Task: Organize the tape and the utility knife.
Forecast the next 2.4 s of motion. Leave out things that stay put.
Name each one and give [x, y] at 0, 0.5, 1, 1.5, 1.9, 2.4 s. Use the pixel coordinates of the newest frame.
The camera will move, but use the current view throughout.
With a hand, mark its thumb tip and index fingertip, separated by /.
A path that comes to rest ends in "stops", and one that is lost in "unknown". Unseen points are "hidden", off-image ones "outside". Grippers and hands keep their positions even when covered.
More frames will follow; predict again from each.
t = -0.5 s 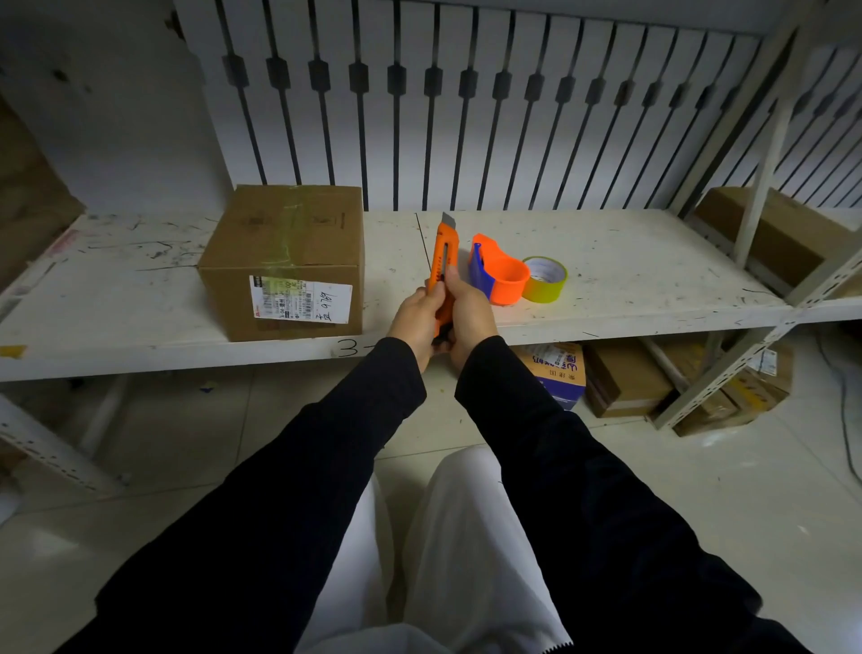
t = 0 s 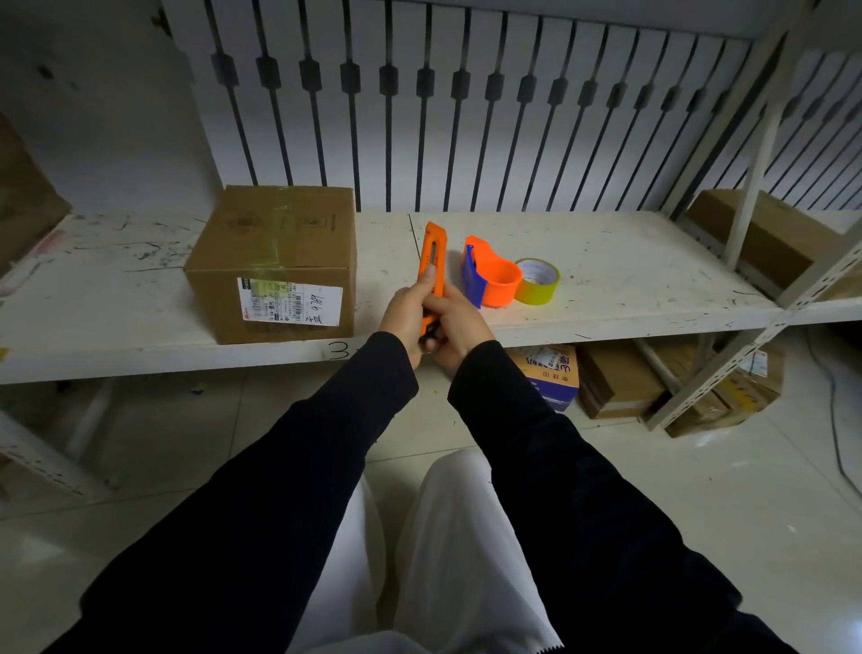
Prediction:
orange utility knife: [431, 276] [434, 272] [435, 289] [433, 282] [428, 288] [416, 289]
left hand: [430, 267]/[452, 287] [430, 287]/[444, 286] [431, 291]/[449, 296] [434, 278]/[436, 288] [405, 262]/[400, 257] [246, 261]/[205, 229]
right hand: [430, 293]/[417, 284] [438, 287]/[430, 288] [436, 303]/[435, 300] [437, 301]/[429, 298] [434, 290]/[430, 289] [341, 272]/[349, 253]

